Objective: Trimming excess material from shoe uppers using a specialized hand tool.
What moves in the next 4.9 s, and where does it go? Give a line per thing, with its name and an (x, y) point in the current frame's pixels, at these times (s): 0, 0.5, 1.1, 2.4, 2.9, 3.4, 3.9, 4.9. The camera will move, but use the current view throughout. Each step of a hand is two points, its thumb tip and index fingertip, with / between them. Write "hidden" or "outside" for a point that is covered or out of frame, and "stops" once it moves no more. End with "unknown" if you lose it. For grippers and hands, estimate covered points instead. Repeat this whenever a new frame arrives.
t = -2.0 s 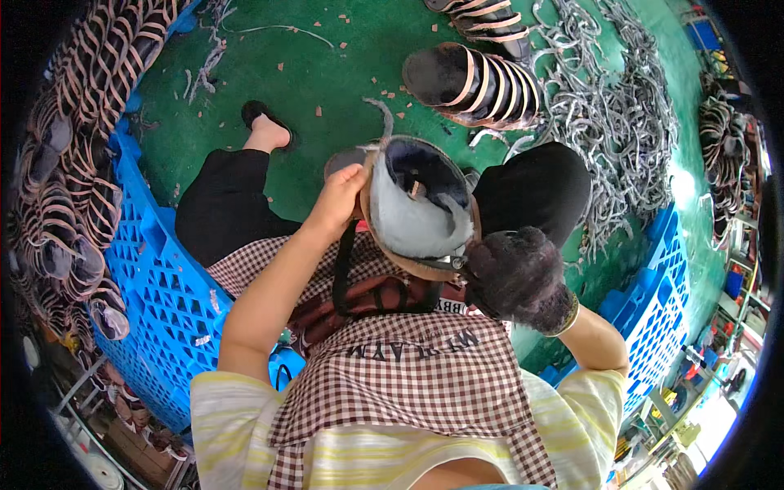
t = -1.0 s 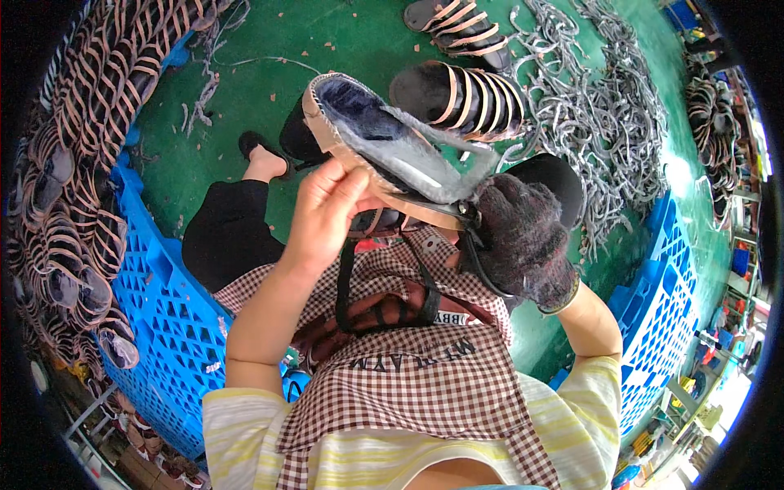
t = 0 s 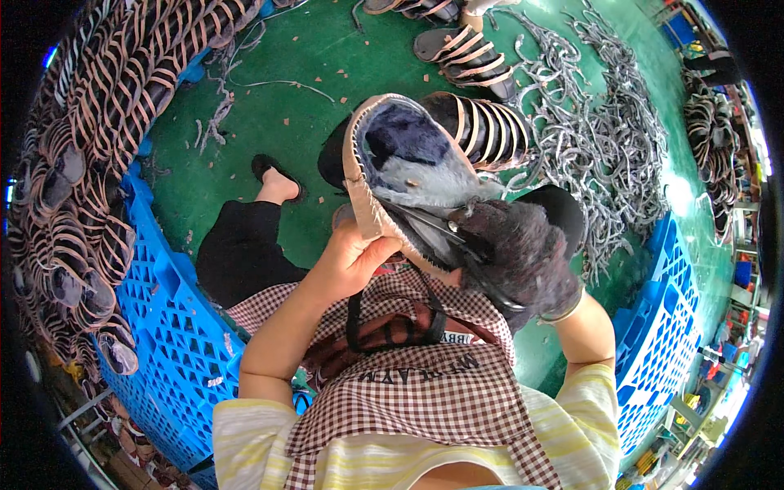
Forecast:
black-handled scissors: (451, 229) (460, 189) (478, 143) (574, 133) (489, 133) (593, 175) (570, 195) (578, 147)
fur-lined black shoe upper: (407, 174) (426, 206) (395, 191) (354, 220) stops
fur-lined black shoe upper: (442, 115) (442, 115) (442, 115) (427, 118) (437, 114) (515, 200) (507, 222) (471, 106)
left hand: (399, 238)/(399, 235) (402, 246)/(407, 240) (341, 215)/(351, 207) (447, 154)/(439, 145) (413, 110)/(409, 107) (493, 158)/(502, 136) (448, 184)/(447, 175) (444, 179)/(450, 166)
right hand: (460, 273)/(463, 212) (484, 213)/(474, 164) (471, 167)/(477, 131) (575, 129)/(571, 132) (494, 159)/(498, 119) (581, 175)/(575, 156) (552, 213)/(556, 185) (543, 152)/(554, 130)

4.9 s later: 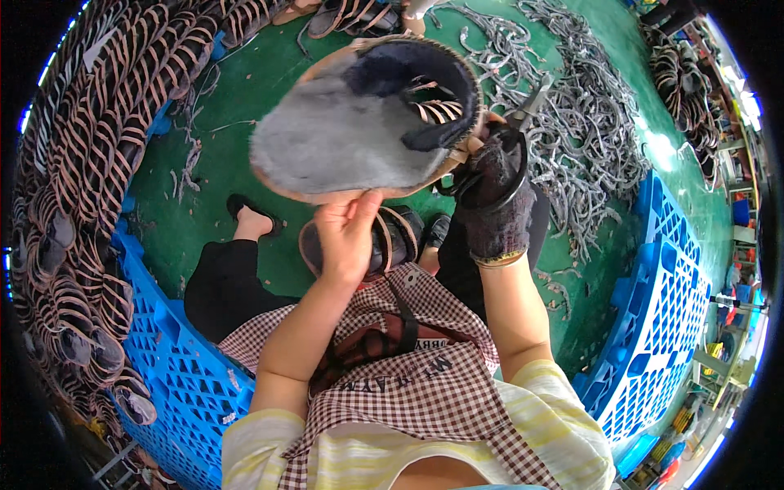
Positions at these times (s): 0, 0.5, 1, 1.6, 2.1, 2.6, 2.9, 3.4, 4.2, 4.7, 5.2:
black-handled scissors: (512, 129) (433, 190) (431, 196) (422, 221) (403, 206) (410, 227) (400, 229) (400, 229) (403, 242) (418, 306) (434, 263)
fur-lined black shoe upper: (368, 122) (282, 163) (305, 165) (316, 168) (331, 169) (351, 182) (342, 195) (332, 182) (347, 197) (389, 266) (344, 222)
left hand: (374, 194)/(380, 180) (292, 218)/(291, 193) (269, 204)/(279, 171) (291, 197)/(308, 176) (358, 211)/(368, 218) (346, 199)/(357, 206) (302, 162)/(322, 165) (325, 191)/(344, 192) (372, 245)/(374, 240) (347, 246)/(356, 255) (298, 230)/(314, 215)
right hand: (472, 144)/(485, 118) (434, 219)/(441, 177) (443, 227)/(430, 175) (434, 261)/(430, 207) (411, 236)/(413, 190) (405, 249)/(409, 205) (397, 248)/(402, 208) (398, 250)/(402, 216) (405, 266)/(407, 225) (437, 321)/(435, 298) (438, 290)/(442, 250)

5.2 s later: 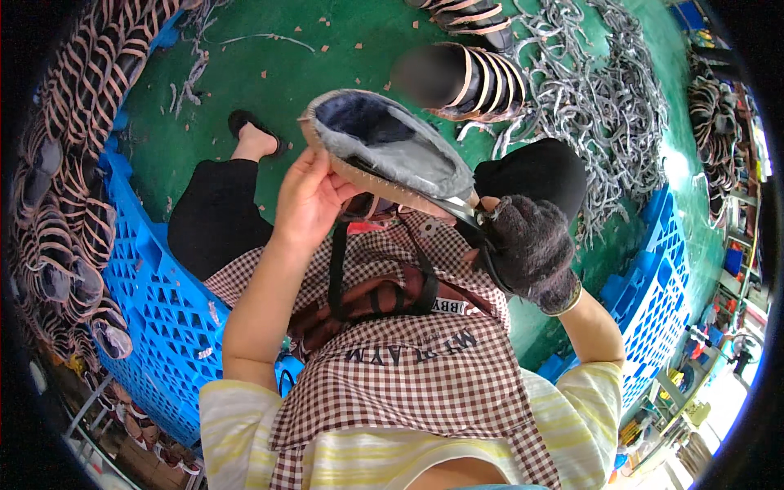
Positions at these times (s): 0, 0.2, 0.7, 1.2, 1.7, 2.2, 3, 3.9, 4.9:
black-handled scissors: (475, 219) (469, 211) (464, 186) (461, 178) (473, 180) (451, 111) (471, 87) (534, 66) (588, 161)
fur-lined black shoe upper: (386, 152) (373, 135) (373, 117) (374, 121) (386, 129) (395, 129) (331, 73) (326, 154) (326, 154)
fur-lined black shoe upper: (430, 76) (430, 76) (430, 76) (430, 76) (430, 76) (430, 76) (430, 76) (414, 84) (471, 189)
left hand: (321, 152)/(343, 138) (310, 139)/(336, 125) (325, 142)/(354, 127) (357, 150)/(373, 131) (373, 178)/(383, 173) (375, 189)/(386, 181) (309, 81)/(314, 78) (446, 105)/(441, 98) (506, 127)/(503, 122)
right hand: (473, 250)/(488, 207) (470, 246)/(486, 192) (468, 230)/(481, 175) (467, 212)/(470, 157) (460, 216)/(461, 162) (464, 144)/(466, 99) (470, 97)/(464, 64) (516, 81)/(527, 54) (569, 175)/(579, 140)

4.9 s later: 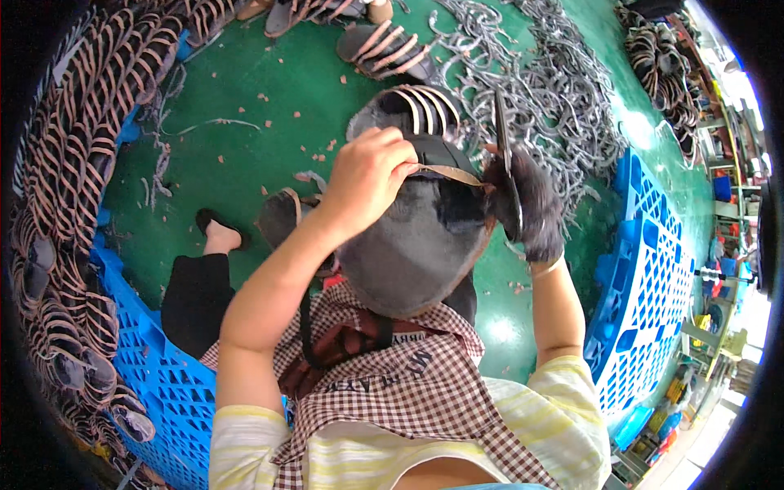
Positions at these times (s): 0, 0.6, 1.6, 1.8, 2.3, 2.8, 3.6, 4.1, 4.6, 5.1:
black-handled scissors: (506, 165) (511, 183) (383, 177) (376, 182) (387, 194) (357, 213) (340, 205) (333, 219) (347, 233) (357, 242)
fur-lined black shoe upper: (414, 227) (398, 223) (197, 191) (179, 191) (167, 190) (201, 195) (233, 180) (251, 202) (236, 197) (257, 195)
left hand: (411, 166)/(405, 162) (347, 183)/(348, 185) (240, 211)/(228, 186) (237, 234)/(218, 206) (202, 232)/(198, 199) (210, 230)/(220, 198) (267, 210)/(284, 215) (222, 163)/(244, 166) (221, 202)/(243, 186) (281, 222)/(295, 218)
right hand: (492, 185)/(491, 150) (470, 210)/(482, 170) (388, 201)/(389, 147) (381, 218)/(386, 165) (392, 224)/(390, 175) (381, 231)/(353, 180) (351, 239)/(341, 180) (345, 235)/(339, 201) (354, 240)/(343, 202) (345, 248)/(345, 209)

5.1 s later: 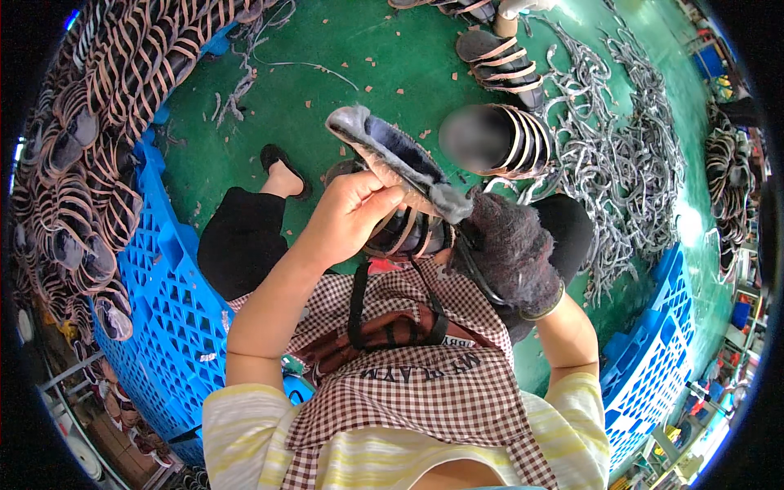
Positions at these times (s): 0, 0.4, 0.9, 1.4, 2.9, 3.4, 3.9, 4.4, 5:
black-handled scissors: (463, 243) (453, 259) (454, 245) (445, 300) (464, 215) (446, 225) (496, 191) (528, 152) (474, 148)
fur-lined black shoe upper: (394, 159) (413, 210) (400, 187) (418, 248) (383, 166) (402, 161) (437, 217) (430, 203) (427, 181)
left hand: (397, 195)/(407, 196) (369, 161)/(393, 171) (396, 212)/(408, 212) (383, 223)/(386, 240) (382, 224)/(390, 223) (407, 246)/(406, 241) (401, 258)/(411, 256) (377, 257)/(389, 251) (377, 119)/(405, 85)
right hand: (449, 244)/(463, 208) (450, 267)/(462, 230) (454, 268)/(471, 233) (457, 310)/(466, 291) (476, 242)/(478, 200) (452, 268)/(463, 208) (495, 232)/(503, 178) (519, 161)/(515, 148) (477, 184)/(482, 136)

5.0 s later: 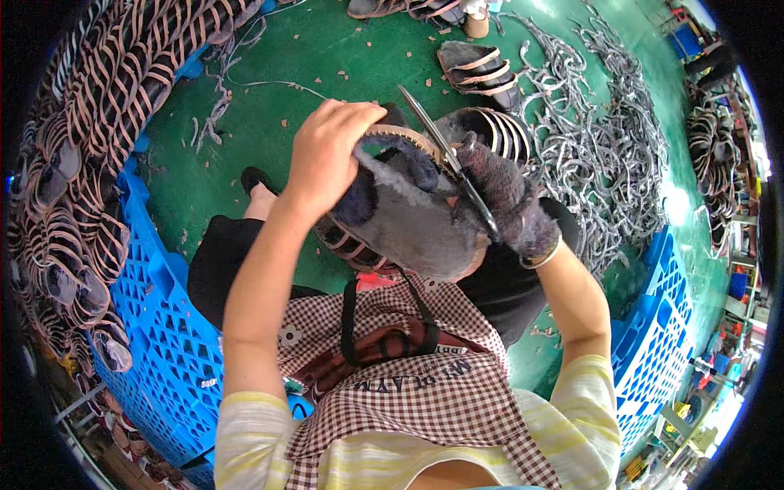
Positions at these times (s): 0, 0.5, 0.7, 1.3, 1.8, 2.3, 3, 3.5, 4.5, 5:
black-handled scissors: (452, 163) (582, 137) (568, 129) (483, 113) (471, 159) (586, 205) (573, 213) (559, 203) (541, 173) (544, 171)
fur-lined black shoe upper: (407, 202) (322, 157) (332, 194) (327, 200) (327, 200) (327, 200) (327, 200) hidden hidden hidden
fur-lined black shoe upper: (466, 126) (466, 126) (466, 126) (433, 95) (353, 129) (568, 332) (564, 256) (482, 243) (428, 253) (434, 264)
left hand: (354, 140)/(378, 105) (277, 187)/(267, 152) (329, 218)/(321, 219) (409, 174)/(402, 160) (432, 149)/(430, 142) (486, 186)/(493, 171) (443, 181)/(441, 184) (315, 127)/(342, 125) (290, 186)/(331, 158) (298, 180)/(336, 163)
right hand: (458, 198)/(460, 150) (578, 145)/(583, 134) (564, 134)/(568, 120) (482, 115)/(485, 109) (467, 190)/(475, 145) (565, 216)/(571, 188) (548, 228)/(555, 200) (538, 214)/(561, 174) (565, 184)/(569, 142) (565, 181)/(572, 136)

